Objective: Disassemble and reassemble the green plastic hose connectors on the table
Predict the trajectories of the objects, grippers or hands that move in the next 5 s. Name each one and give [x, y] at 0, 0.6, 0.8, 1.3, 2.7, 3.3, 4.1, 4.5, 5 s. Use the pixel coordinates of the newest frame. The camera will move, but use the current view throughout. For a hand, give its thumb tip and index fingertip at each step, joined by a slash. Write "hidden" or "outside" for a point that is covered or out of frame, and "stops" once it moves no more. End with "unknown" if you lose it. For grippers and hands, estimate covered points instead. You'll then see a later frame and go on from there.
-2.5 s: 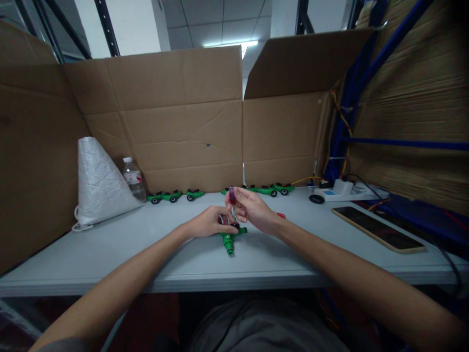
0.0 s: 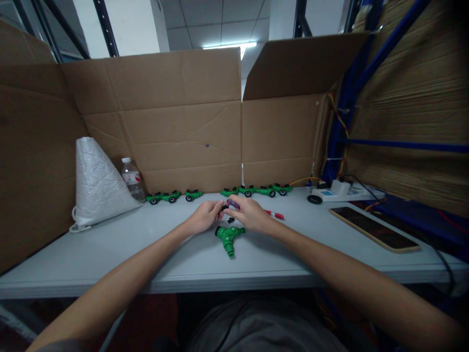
purple-handled screwdriver: [233, 203] [235, 203] [234, 203] [238, 193] [237, 193] [241, 190] [235, 196] [240, 190] [244, 187]
left hand: [226, 201]/[221, 218] [231, 210]/[229, 211] [230, 210]/[228, 210] [227, 211]/[228, 209] [229, 218]/[225, 220] [227, 214]/[224, 215] [224, 221]/[221, 214] [226, 213]/[226, 211] [229, 212]/[229, 208]
right hand: [225, 212]/[228, 210] [230, 209]/[230, 208] [230, 210]/[230, 208] [234, 194]/[239, 201] [232, 194]/[233, 198] [235, 191]/[237, 197] [230, 198]/[235, 203] [234, 192]/[234, 196] [237, 189]/[238, 191]

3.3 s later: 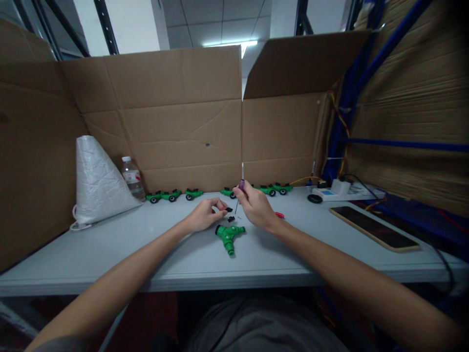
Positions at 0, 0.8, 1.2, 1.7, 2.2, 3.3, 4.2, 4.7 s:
purple-handled screwdriver: [241, 189] [235, 195] [240, 190] [244, 186] [242, 188] [237, 192] [235, 194] [231, 195]
right hand: [235, 190]/[237, 196] [230, 197]/[235, 202] [234, 191]/[234, 195] [238, 188]/[238, 190] [235, 190]/[235, 192] [232, 194]/[233, 196] [230, 199]/[233, 202] [227, 201]/[230, 203]

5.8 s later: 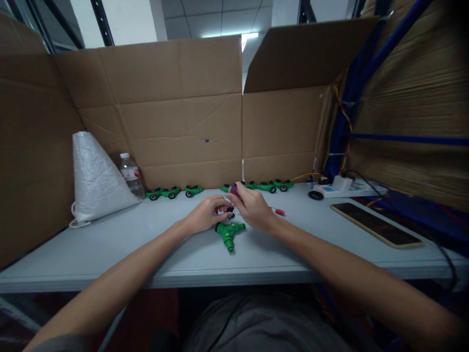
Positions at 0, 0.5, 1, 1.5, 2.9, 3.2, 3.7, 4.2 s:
purple-handled screwdriver: [234, 190] [236, 193] [238, 192] [233, 194] [236, 195] [236, 195] [238, 196] [240, 205]
small black valve knob: [229, 208] [230, 210] [230, 211] [230, 212] [227, 198] [226, 197] [223, 197] [223, 207]
left hand: [232, 216]/[233, 211] [232, 217]/[233, 212] [232, 216]/[232, 211] [232, 216]/[230, 214] [229, 199]/[230, 200] [229, 197]/[228, 204] [226, 199]/[225, 200] [222, 210]/[227, 207]
right hand: [229, 197]/[233, 199] [228, 198]/[231, 200] [231, 197]/[233, 199] [228, 200]/[232, 202] [231, 196]/[235, 202] [230, 197]/[233, 202] [234, 198]/[235, 200] [237, 208]/[240, 211]

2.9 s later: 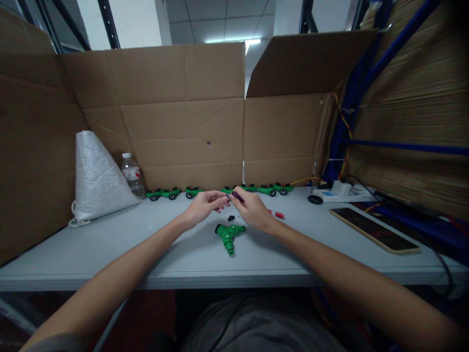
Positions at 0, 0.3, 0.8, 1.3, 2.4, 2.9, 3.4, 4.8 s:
green Y-shaped hose connector: [229, 234] [229, 234] [229, 234] [229, 234] [227, 236] [224, 234] [224, 205] [218, 200]
purple-handled screwdriver: [237, 197] [236, 197] [238, 198] [239, 207] [248, 209] [247, 209] [246, 208] hidden
small black valve knob: [227, 199] [226, 199] [223, 199] [223, 209] hidden hidden hidden [224, 216]
left hand: [229, 201]/[230, 201] [229, 199]/[229, 206] [226, 201]/[225, 201] [222, 212]/[226, 209] [238, 232]/[232, 231] [237, 231]/[229, 231] [229, 201]/[226, 200] [222, 195]/[220, 191]
right hand: [231, 198]/[235, 204] [231, 199]/[233, 204] [234, 200]/[235, 202] [237, 210]/[239, 213] [251, 212]/[248, 207] [248, 211]/[248, 207] [245, 205]/[244, 205] [232, 206]/[237, 214]

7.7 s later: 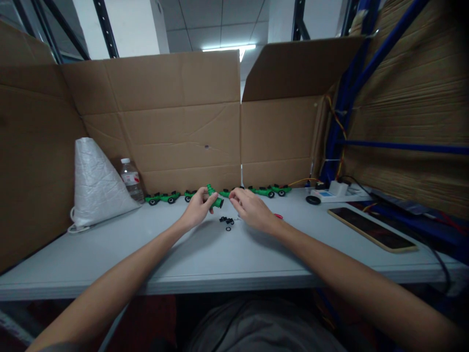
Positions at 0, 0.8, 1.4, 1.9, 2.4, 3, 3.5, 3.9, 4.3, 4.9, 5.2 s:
green Y-shaped hose connector: [213, 198] [209, 197] [204, 194] [204, 193] [211, 198] [210, 201] [211, 202] [213, 197] [213, 198] [213, 200] [212, 203]
red-handled screwdriver: [278, 216] [250, 204] [233, 197] [233, 201] [229, 201] [228, 202] [232, 206] [230, 200] [230, 201] [227, 206] [227, 209]
left hand: [220, 194]/[215, 196] [211, 188]/[210, 194] [218, 191]/[206, 195] [218, 191]/[209, 188] [216, 189]/[215, 192] [213, 186]/[219, 197] [212, 186]/[217, 198] [220, 192]/[216, 199] [218, 191]/[217, 200] [218, 195]/[214, 201] [219, 193]/[214, 203]
right hand: [232, 200]/[230, 201] [250, 208]/[257, 203] [235, 200]/[234, 200] [232, 201]/[231, 201] [229, 204]/[230, 209] [226, 205]/[226, 210] [225, 207]/[225, 211] [229, 203]/[232, 208] [231, 203]/[233, 207] [228, 209]/[230, 214] [226, 211]/[228, 216]

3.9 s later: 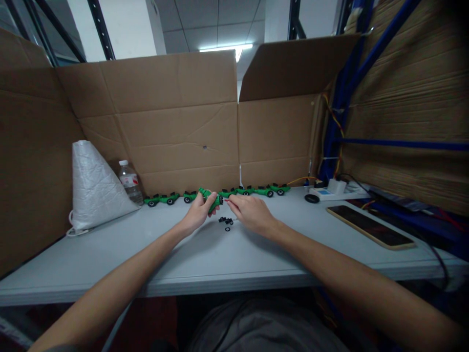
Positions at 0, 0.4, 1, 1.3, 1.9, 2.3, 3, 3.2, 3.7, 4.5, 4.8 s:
green Y-shaped hose connector: [212, 198] [212, 199] [212, 201] [212, 204] [211, 206] [212, 205] [211, 204] [212, 205] [212, 210] [211, 203] [208, 199]
red-handled screwdriver: [229, 200] [229, 201] [227, 207] [226, 209] [232, 210] [233, 209] [235, 215] [235, 215] [234, 217] [234, 212] [237, 210]
left hand: [219, 192]/[215, 200] [217, 192]/[217, 201] [217, 196]/[214, 202] [218, 194]/[213, 204] [218, 194]/[214, 205] [218, 193]/[214, 207] [220, 195]/[214, 206] [222, 196]/[215, 207] [223, 199]/[217, 211] [223, 201]/[217, 205] [219, 197]/[213, 203]
right hand: [229, 203]/[232, 208] [230, 204]/[232, 208] [227, 210]/[230, 215] [226, 211]/[228, 217] [225, 211]/[228, 218] [225, 209]/[230, 218] [220, 216]/[230, 222] [220, 217]/[232, 224] [219, 220]/[232, 225] [225, 212]/[234, 222] [228, 211]/[239, 219]

